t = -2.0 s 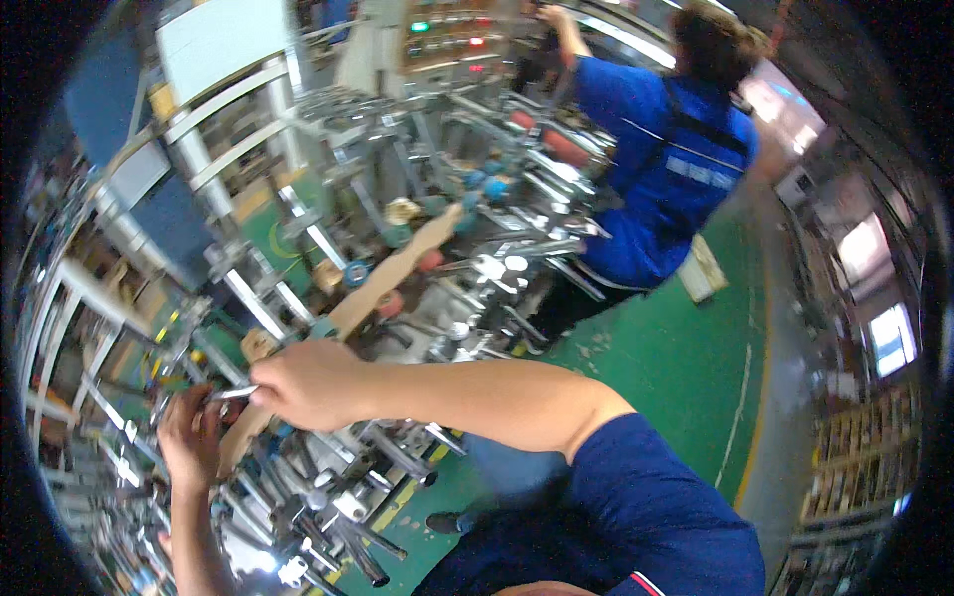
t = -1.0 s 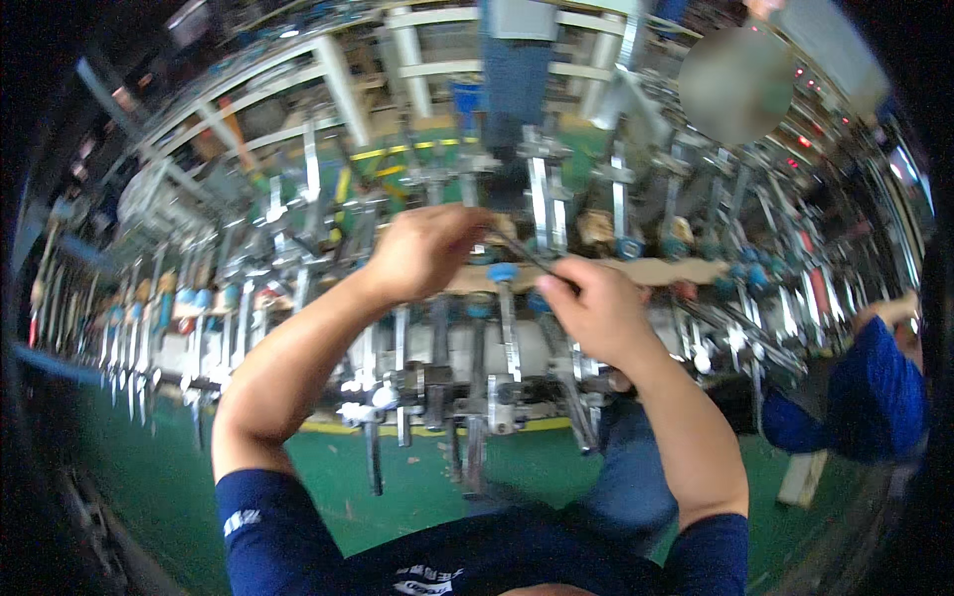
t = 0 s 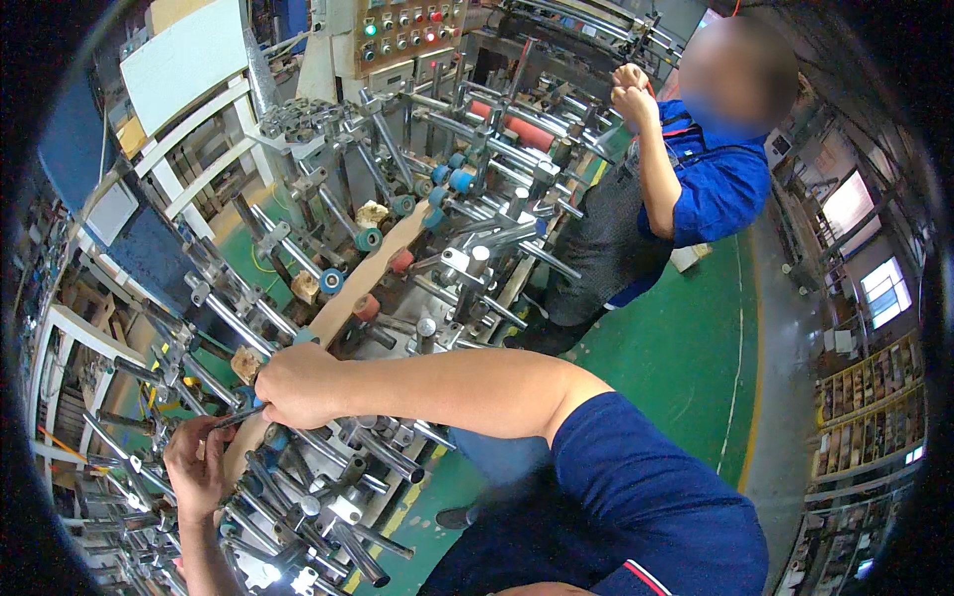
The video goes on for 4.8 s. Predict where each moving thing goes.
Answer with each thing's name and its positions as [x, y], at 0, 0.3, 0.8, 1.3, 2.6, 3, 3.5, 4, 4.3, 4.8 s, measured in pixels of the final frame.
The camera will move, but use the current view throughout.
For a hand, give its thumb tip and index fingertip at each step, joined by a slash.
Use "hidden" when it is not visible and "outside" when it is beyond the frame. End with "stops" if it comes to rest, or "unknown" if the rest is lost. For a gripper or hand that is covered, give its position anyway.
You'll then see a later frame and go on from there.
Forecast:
left hand: [211, 431]/[210, 421] [218, 435]/[217, 425] [232, 442]/[228, 429] [237, 453]/[232, 435] [268, 453]/[258, 426] [263, 455]/[254, 429] [256, 467]/[245, 438] stops
right hand: [275, 416]/[288, 403] [265, 426]/[278, 409] [252, 444]/[268, 423] [240, 439]/[260, 422] [298, 418]/[312, 405] [291, 431]/[307, 417] [284, 433]/[298, 422] [276, 432]/[289, 419] stops

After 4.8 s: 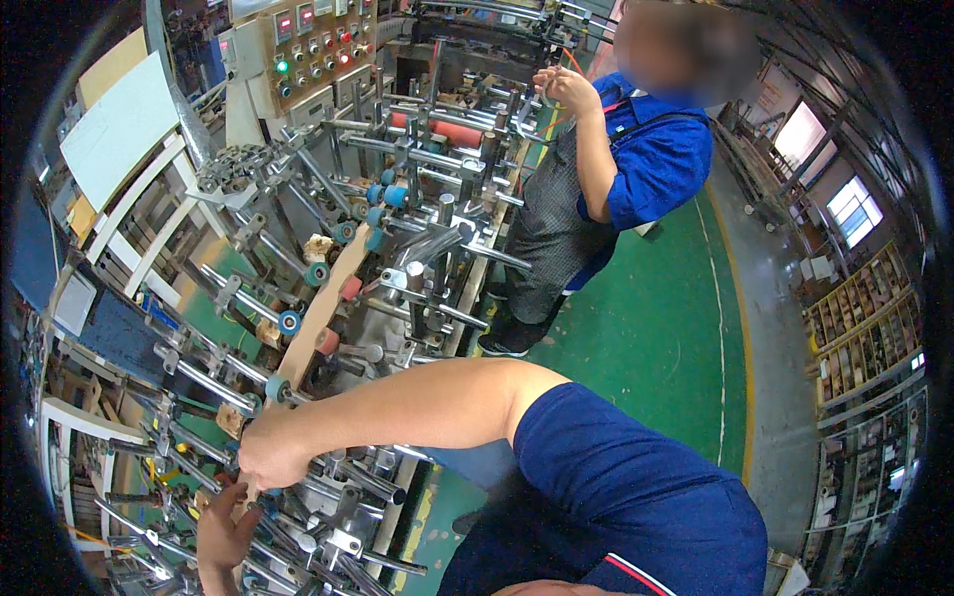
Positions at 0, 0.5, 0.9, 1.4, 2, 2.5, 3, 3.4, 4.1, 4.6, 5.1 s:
dark metal hex key: hidden hidden hidden hidden hidden hidden hidden [252, 485] [219, 412] [190, 431] [187, 406]
left hand: [257, 518]/[242, 491] [256, 516]/[242, 490] [254, 517]/[241, 488] [254, 518]/[240, 488] [254, 513]/[245, 489] [242, 505]/[237, 493] [243, 498]/[237, 490] [267, 498]/[253, 485] [165, 485]/[162, 481] [175, 489]/[173, 487] [182, 484]/[179, 483]
right hand: [267, 484]/[274, 469] [266, 481]/[269, 464] [269, 491]/[271, 475] [272, 495]/[274, 478] [268, 498]/[270, 483] [244, 496]/[252, 482] [233, 488]/[235, 477] [250, 487]/[252, 475] [227, 389]/[241, 386] [197, 414]/[212, 415] [200, 374]/[218, 398]

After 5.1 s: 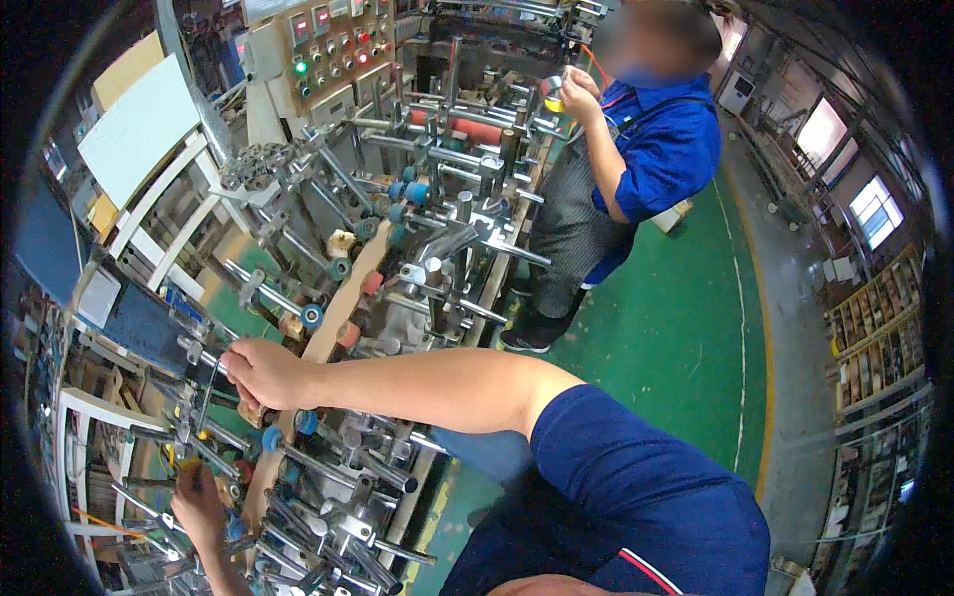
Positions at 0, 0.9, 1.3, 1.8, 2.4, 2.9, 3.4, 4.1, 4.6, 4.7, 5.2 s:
dark metal hex key: [209, 393] [211, 391] [218, 402] [219, 402] hidden hidden hidden [276, 487] [259, 457] [258, 467] [239, 461]
left hand: [200, 469]/[197, 468] [221, 475]/[216, 468] [234, 476]/[226, 465] [234, 474]/[231, 467] [242, 476]/[234, 459] [257, 484]/[249, 469] [257, 492]/[253, 487] [284, 490]/[274, 491] [258, 480]/[248, 467] [259, 480]/[248, 464] [232, 473]/[217, 460]
right hand: [223, 364]/[240, 386] [225, 416]/[244, 420] [235, 435]/[255, 434] [238, 437]/[258, 435] [251, 460]/[258, 455] [259, 477]/[264, 471] [251, 482]/[255, 469] outside [244, 442]/[231, 436] [258, 449]/[239, 441] [264, 469]/[265, 456]

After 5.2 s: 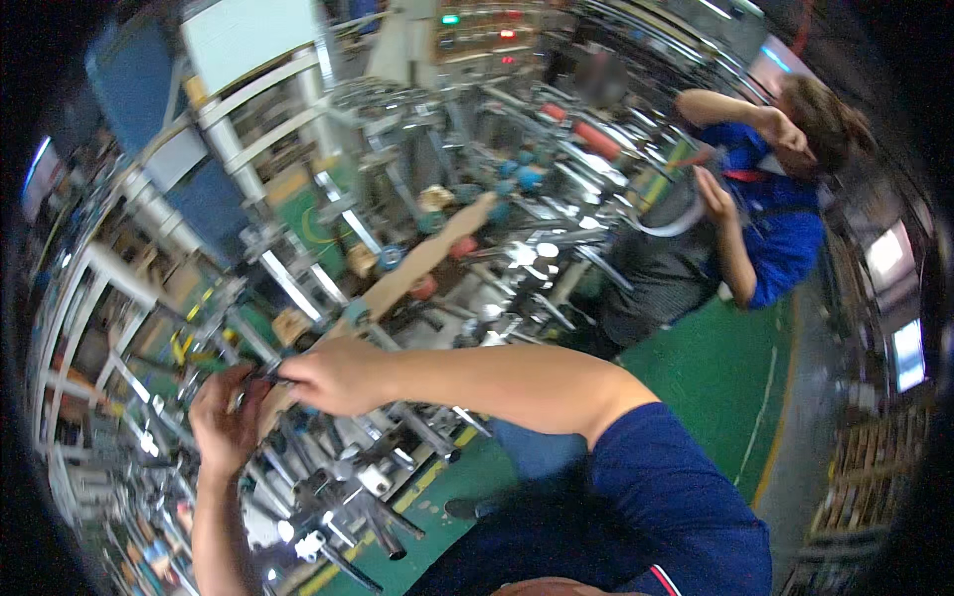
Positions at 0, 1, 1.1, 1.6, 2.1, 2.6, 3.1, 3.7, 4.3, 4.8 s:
dark metal hex key: [271, 378] [259, 381] [261, 379] [262, 383] [264, 384] [263, 387] [265, 387] [267, 386] [269, 390] [246, 276]
left hand: [258, 388]/[248, 371] [227, 379]/[230, 372] [228, 379]/[231, 373] [227, 378]/[231, 374] [228, 378]/[233, 373] [228, 378]/[232, 373] [232, 379]/[234, 374] [229, 379]/[233, 369] [234, 385]/[230, 373] [224, 303]/[214, 308]
right hand: [296, 396]/[300, 383] [292, 402]/[288, 386] [293, 403]/[289, 386] [294, 404]/[291, 388] [297, 411]/[295, 391] [296, 413]/[295, 393] [297, 412]/[300, 394] [299, 414]/[300, 396] [295, 413]/[294, 391] [272, 394]/[263, 359]

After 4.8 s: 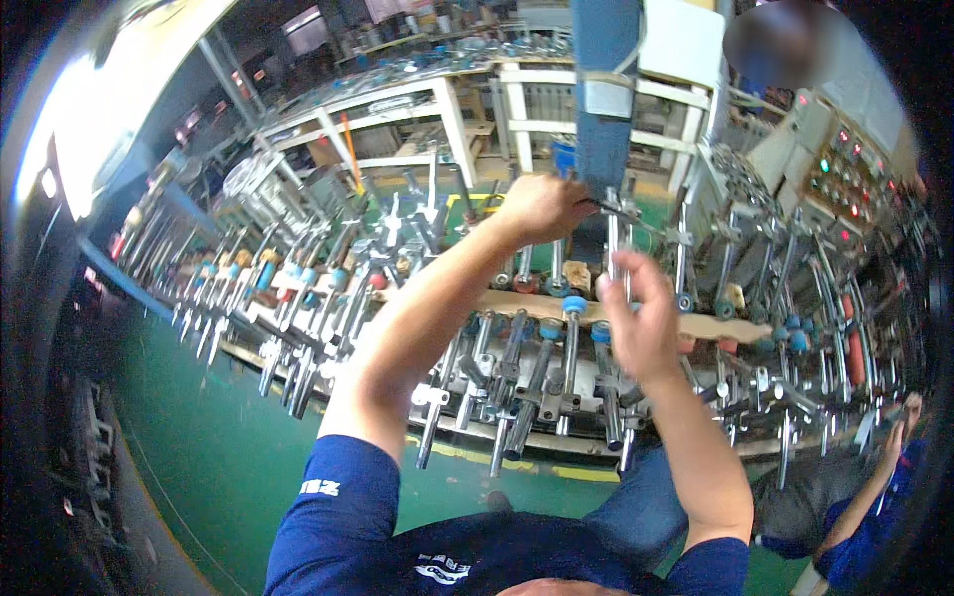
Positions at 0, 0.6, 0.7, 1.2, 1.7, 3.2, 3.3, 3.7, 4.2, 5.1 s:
dark metal hex key: [616, 212] [497, 217] [491, 244] hidden hidden [646, 582] [647, 577] [670, 524] [788, 453] [709, 306]
left hand: [589, 211]/[574, 206] [473, 218]/[468, 218] [469, 251]/[467, 255] [501, 324]/[496, 332] [487, 318]/[488, 322] outside outside [635, 562]/[637, 547] [748, 465]/[750, 448] [725, 416]/[719, 402]
right hand: [595, 283]/[603, 262] [517, 490]/[524, 452] [614, 455]/[631, 429] [672, 551]/[694, 542] [613, 559]/[629, 549] [647, 586]/[650, 592] [649, 582]/[656, 584] [670, 539]/[676, 533] [794, 459]/[797, 450] [726, 315]/[725, 310]

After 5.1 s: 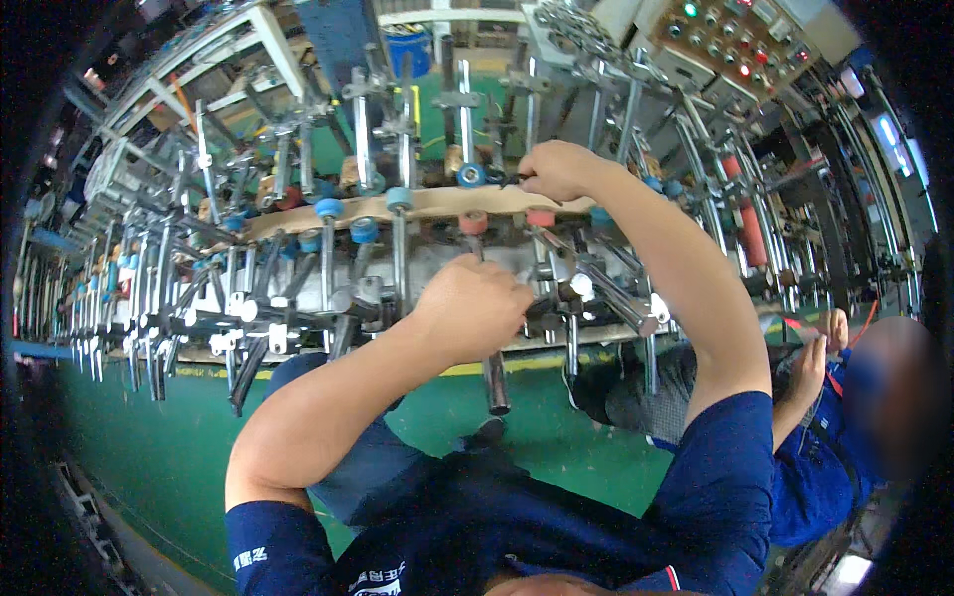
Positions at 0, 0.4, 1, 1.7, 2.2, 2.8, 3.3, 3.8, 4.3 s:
dark metal hex key: [507, 179] [530, 188] hidden hidden hidden hidden hidden hidden hidden
left hand: [518, 324]/[506, 305] [528, 327]/[516, 310] [513, 324]/[494, 316] [493, 305]/[497, 273] [498, 304]/[501, 272] [497, 304]/[499, 273] [493, 305]/[497, 275] [498, 307]/[501, 275] [494, 306]/[492, 279]
right hand: [532, 188]/[534, 182] [537, 202]/[541, 199] [551, 166]/[558, 164] [539, 167]/[537, 159] [539, 163]/[543, 160] [536, 161]/[544, 160] [535, 162]/[542, 157] [540, 173]/[550, 168] [543, 167]/[553, 166]

